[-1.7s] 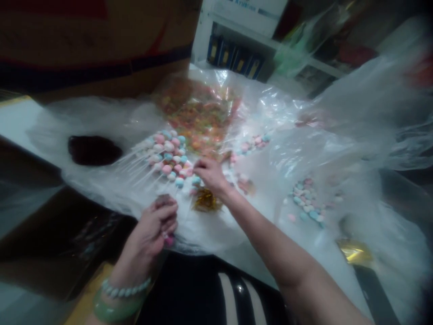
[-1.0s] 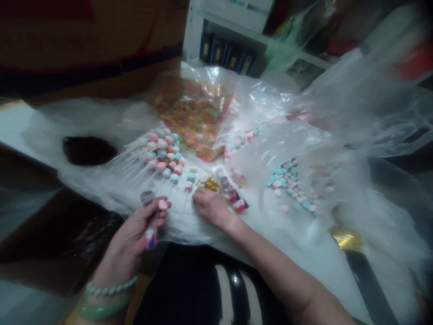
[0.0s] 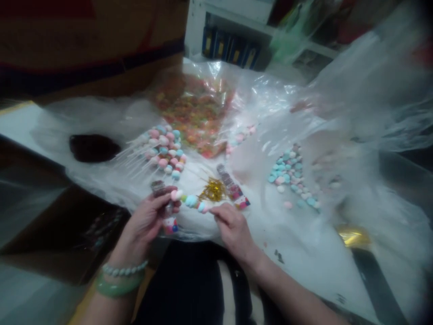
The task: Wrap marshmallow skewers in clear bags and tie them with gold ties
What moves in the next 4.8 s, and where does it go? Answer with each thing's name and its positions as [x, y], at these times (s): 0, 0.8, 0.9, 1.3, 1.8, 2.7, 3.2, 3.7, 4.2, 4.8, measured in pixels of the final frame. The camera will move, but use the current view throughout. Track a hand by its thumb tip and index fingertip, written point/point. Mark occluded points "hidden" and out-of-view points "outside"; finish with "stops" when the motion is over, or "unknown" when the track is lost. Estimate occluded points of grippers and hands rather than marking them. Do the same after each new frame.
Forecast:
blue, white and pink marshmallow skewer: [194, 202] [202, 214] [202, 214] [205, 212] [203, 214] [211, 196] [220, 191] [210, 190] [210, 189] [213, 186]
clear bag with colorful print: [165, 211] [181, 213] [182, 214] [188, 223] [185, 215] [179, 203] [193, 201] [195, 204] [195, 209] [194, 203]
single pink marshmallow: [175, 195] [188, 202] [189, 202] [194, 201] [194, 203] [201, 186] [213, 176] [202, 178] [203, 175] [206, 173]
left hand: [175, 195]/[175, 189] [194, 195]/[190, 197] [194, 196]/[190, 197] [198, 200]/[193, 197] unknown
right hand: [217, 215]/[206, 214] [217, 227]/[210, 229] [217, 227]/[210, 229] [217, 226]/[210, 228] [214, 226]/[207, 227] [216, 213]/[215, 211] [208, 211]/[210, 206] [208, 210]/[210, 212] [208, 202]/[210, 210] [210, 205]/[213, 207]

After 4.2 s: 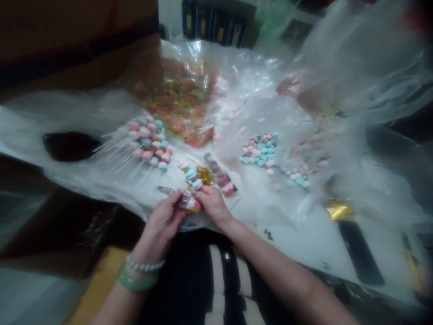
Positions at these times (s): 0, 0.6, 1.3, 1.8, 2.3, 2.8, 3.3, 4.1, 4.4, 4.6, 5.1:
blue, white and pink marshmallow skewer: [194, 178] [196, 175] [199, 171] [198, 192] [194, 199] [196, 198] [196, 199] [194, 200] [191, 200] [192, 199] [197, 198]
clear bag with colorful print: [181, 199] [179, 194] [175, 189] [164, 187] [157, 186] [164, 190] [168, 187] [171, 180] [170, 184] stops
single pink marshmallow: [185, 165] [189, 162] [190, 158] [184, 182] [179, 193] [182, 193] [182, 193] hidden hidden hidden hidden
left hand: [180, 189]/[182, 189] [188, 189]/[189, 191] [175, 185]/[176, 187] [163, 184]/[166, 182] [157, 180]/[161, 180] [165, 185]/[167, 185] [179, 187]/[179, 187] [182, 184]/[187, 188] [181, 187]/[182, 181] [177, 182]/[180, 181] [181, 184]/[184, 186]
right hand: [192, 191]/[196, 198] [195, 194]/[199, 196] [201, 187]/[201, 192] [213, 204]/[204, 203] [218, 207]/[207, 203] [216, 204]/[208, 206] [216, 207]/[206, 207] [204, 214]/[201, 211] [204, 217]/[200, 212] [206, 215]/[203, 212] [210, 211]/[211, 208]

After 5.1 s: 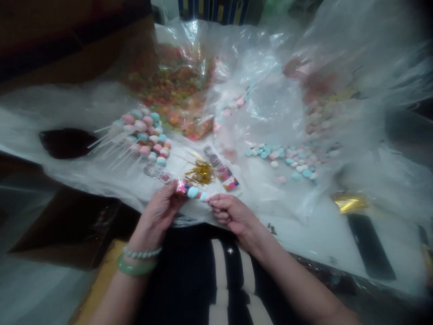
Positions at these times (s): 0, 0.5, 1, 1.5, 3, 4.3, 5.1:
blue, white and pink marshmallow skewer: [196, 193] [195, 190] [189, 195] [187, 198] [190, 192] stops
clear bag with colorful print: [167, 181] [168, 177] [163, 181] [166, 179] [167, 171] [166, 177] [169, 176]
left hand: [179, 180]/[182, 181] [183, 176]/[185, 181] [180, 180]/[179, 172] [172, 170]/[182, 179] [178, 172]/[178, 172] [177, 177]/[183, 180] [180, 180]/[180, 172]
right hand: [209, 206]/[211, 203] [207, 205]/[209, 204] [205, 207]/[200, 206] [201, 214]/[196, 216] [204, 207]/[205, 210] [208, 203]/[204, 209] [205, 205]/[199, 206]

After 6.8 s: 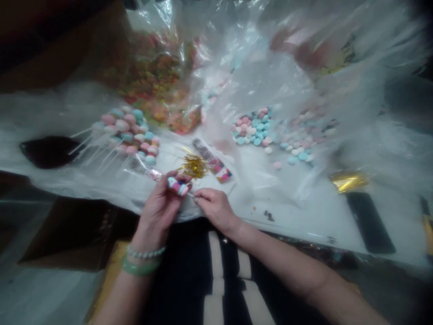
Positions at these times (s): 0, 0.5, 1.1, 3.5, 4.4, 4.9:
blue, white and pink marshmallow skewer: [176, 185] [170, 180] [160, 182] [163, 183] [194, 174] [190, 173]
clear bag with colorful print: [161, 177] [167, 178] [158, 181] [163, 183] [194, 174] [190, 173]
left hand: [168, 171]/[174, 174] [186, 180]/[185, 182] [182, 178]/[187, 181] [165, 195]/[169, 196] [194, 191]/[190, 199] [190, 187]/[186, 199]
right hand: [192, 198]/[188, 202] [195, 195]/[189, 189] [183, 200]/[178, 198] [165, 215]/[165, 217] [193, 194]/[189, 197] [189, 195]/[190, 196]

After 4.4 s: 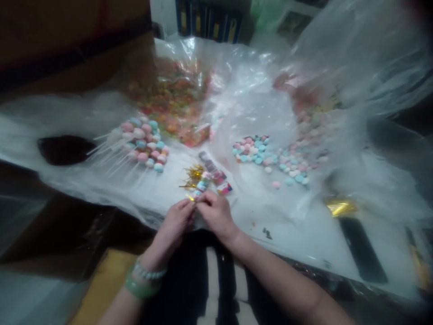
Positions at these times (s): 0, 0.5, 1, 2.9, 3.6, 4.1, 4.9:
blue, white and pink marshmallow skewer: [202, 184] [198, 183] [207, 228] hidden hidden hidden hidden
clear bag with colorful print: [202, 184] [198, 183] [210, 227] hidden hidden hidden hidden
clear bag with colorful print: [216, 174] [216, 174] [216, 174] [215, 171] [133, 193] [133, 200] [140, 185]
pink, white and blue marshmallow skewer: hidden hidden hidden hidden [156, 160] [163, 161] [182, 183]
left hand: [201, 200]/[195, 208] [198, 196]/[192, 208] [194, 230]/[187, 238] [138, 202]/[137, 199] [142, 191]/[144, 195] [140, 197]/[138, 198] [153, 187]/[148, 188]

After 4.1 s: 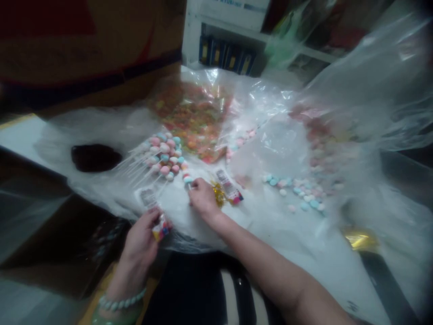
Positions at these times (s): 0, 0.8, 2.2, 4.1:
clear bag with colorful print: [154, 212] [165, 198] hidden hidden
pink, white and blue marshmallow skewer: [186, 175] [210, 201] [229, 191] [226, 189]
left hand: [162, 210]/[161, 211] [178, 201]/[173, 202] [166, 188]/[164, 194] [185, 164]/[179, 165]
right hand: [192, 193]/[187, 189] [223, 220]/[223, 216] [234, 208]/[228, 211] [229, 210]/[224, 213]

